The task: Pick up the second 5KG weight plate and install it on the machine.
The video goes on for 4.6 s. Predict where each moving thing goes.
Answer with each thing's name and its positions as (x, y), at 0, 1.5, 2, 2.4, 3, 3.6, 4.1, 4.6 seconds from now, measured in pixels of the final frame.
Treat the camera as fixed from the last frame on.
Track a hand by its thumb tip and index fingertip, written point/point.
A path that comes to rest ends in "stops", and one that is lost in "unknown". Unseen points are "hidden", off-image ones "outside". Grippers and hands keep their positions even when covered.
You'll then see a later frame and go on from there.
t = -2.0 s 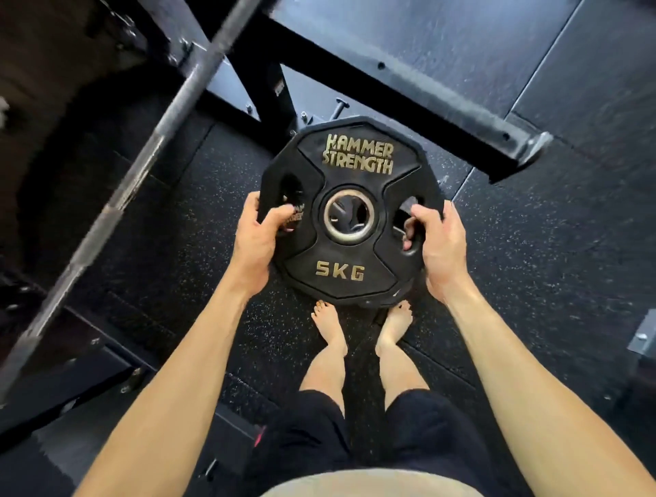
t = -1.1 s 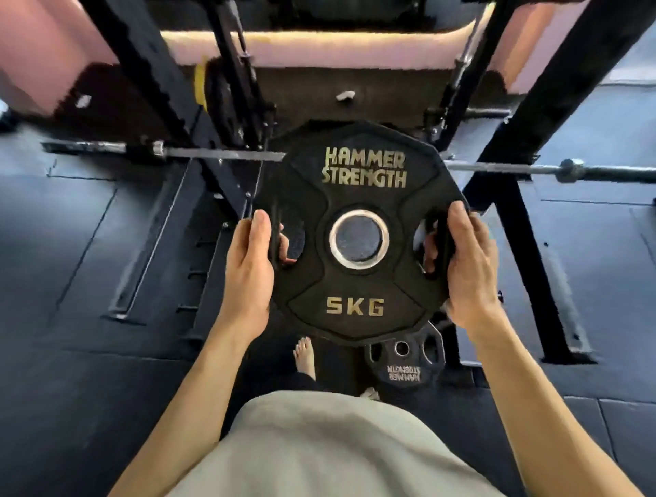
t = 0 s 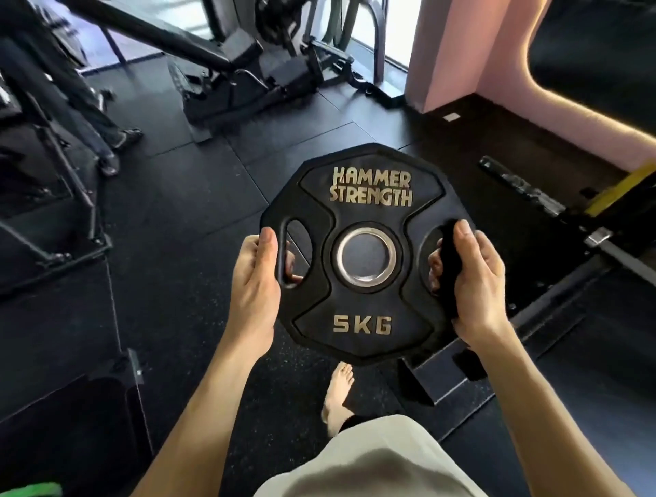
black 5KG Hammer Strength weight plate: (366, 256) outside outside outside outside outside outside outside
left hand: (268, 229)/(286, 252) outside outside outside outside outside outside outside
right hand: (459, 224)/(451, 246) outside outside outside outside outside outside outside

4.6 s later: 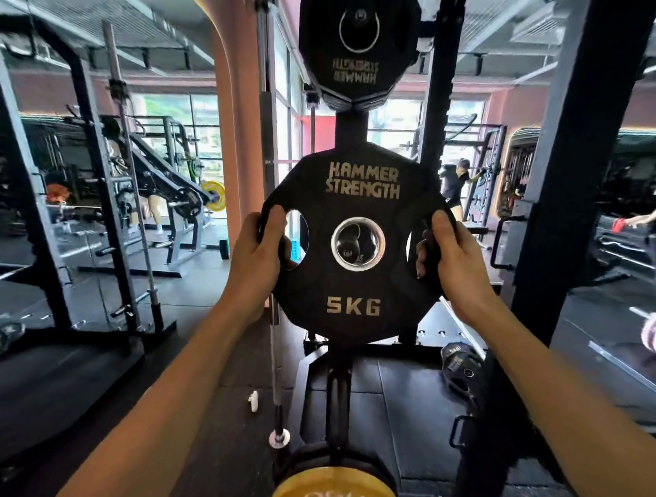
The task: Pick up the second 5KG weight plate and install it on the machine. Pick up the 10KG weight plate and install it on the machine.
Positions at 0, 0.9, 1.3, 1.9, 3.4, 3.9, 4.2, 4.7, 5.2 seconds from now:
black 5KG Hammer Strength weight plate: (358, 244) (347, 244) (346, 235) (347, 234) hidden hidden hidden hidden hidden
left hand: (277, 208)/(286, 225) (298, 213)/(306, 222) (302, 210)/(309, 215) (311, 277)/(303, 270) outside outside outside outside outside
right hand: (434, 211)/(424, 236) (394, 222)/(391, 234) (389, 216)/(386, 227) (387, 282)/(396, 299) unknown

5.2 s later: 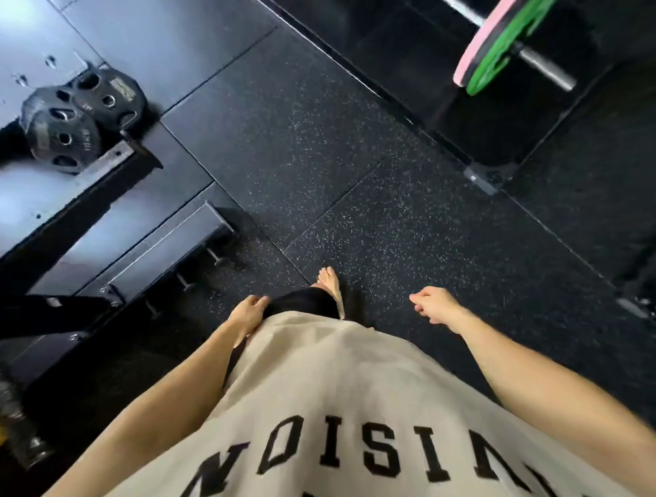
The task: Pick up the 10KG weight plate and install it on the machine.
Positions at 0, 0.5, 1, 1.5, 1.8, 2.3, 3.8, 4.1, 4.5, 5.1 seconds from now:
black 10KG Hammer Strength weight plate: (64, 137) (64, 137) (64, 137) (64, 137) (64, 137) (64, 137) (48, 121) outside outside outside
left hand: (267, 298)/(264, 305) (238, 169)/(239, 181) (191, 85)/(196, 101) (103, 63)/(115, 80) (16, 47)/(31, 60) outside (27, 145)/(24, 150) outside outside outside
right hand: (410, 296)/(413, 304) (341, 118)/(346, 124) (244, 7)/(250, 11) outside outside outside (28, 85)/(43, 87) outside outside outside

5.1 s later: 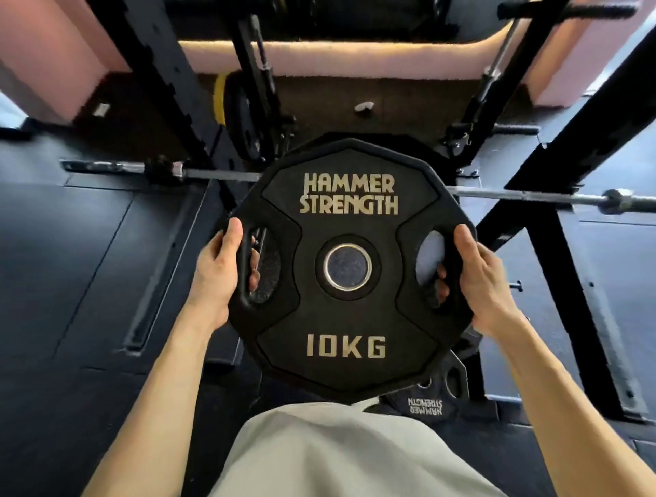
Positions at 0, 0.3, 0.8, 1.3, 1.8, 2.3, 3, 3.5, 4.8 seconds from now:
black 10KG Hammer Strength weight plate: (347, 266) (126, 352) outside outside outside outside outside outside outside
left hand: (225, 222)/(246, 245) outside/(5, 360) outside outside outside outside outside outside outside
right hand: (451, 224)/(437, 258) (245, 251)/(249, 281) outside outside outside outside outside outside outside

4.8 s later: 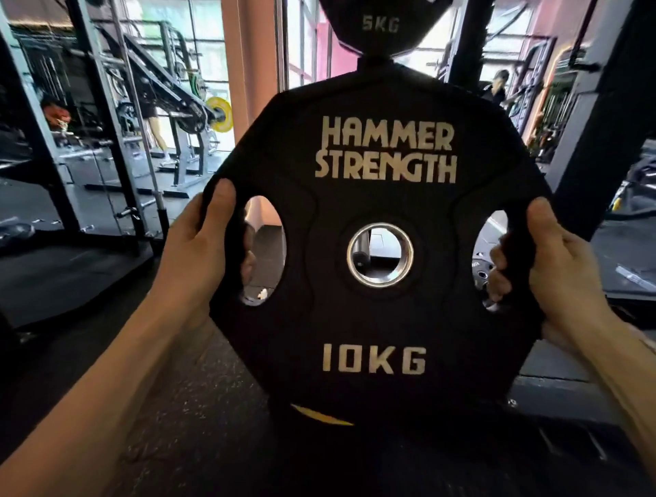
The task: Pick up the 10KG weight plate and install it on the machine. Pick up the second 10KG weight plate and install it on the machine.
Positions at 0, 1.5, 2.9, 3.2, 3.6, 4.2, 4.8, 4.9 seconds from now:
black 10KG Hammer Strength weight plate: (379, 255) (359, 271) (359, 231) (358, 232) (367, 221) (367, 221) hidden hidden
left hand: (226, 183)/(242, 216) (294, 227)/(299, 242) (308, 208)/(307, 204) (308, 226)/(298, 221) (308, 316)/(295, 323) outside outside outside
right hand: (538, 197)/(509, 246) (431, 235)/(423, 258) (413, 208)/(421, 202) (407, 228)/(423, 230) (406, 303)/(419, 315) outside unknown

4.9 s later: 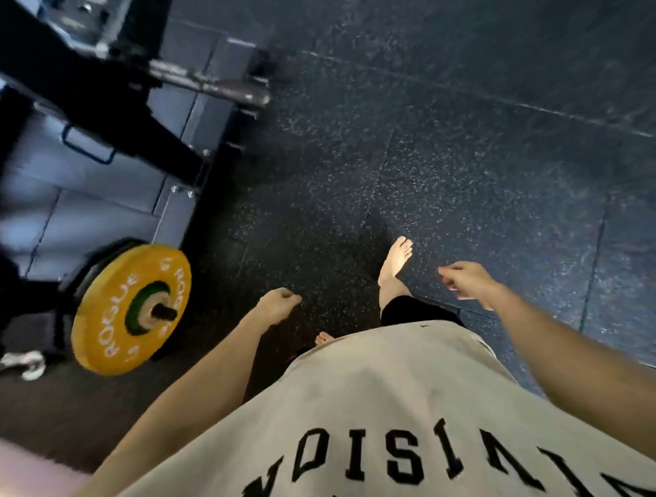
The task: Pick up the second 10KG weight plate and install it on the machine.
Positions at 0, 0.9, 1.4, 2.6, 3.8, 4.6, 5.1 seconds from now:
black 10KG Hammer Strength weight plate: hidden (82, 13) (82, 13) (82, 13) (82, 13) (82, 8) outside
left hand: (300, 295)/(296, 299) (346, 23)/(344, 38) outside outside outside/(98, 2) (106, 19)/(122, 30) outside
right hand: (438, 269)/(440, 277) (486, 6)/(485, 14) outside outside outside outside outside

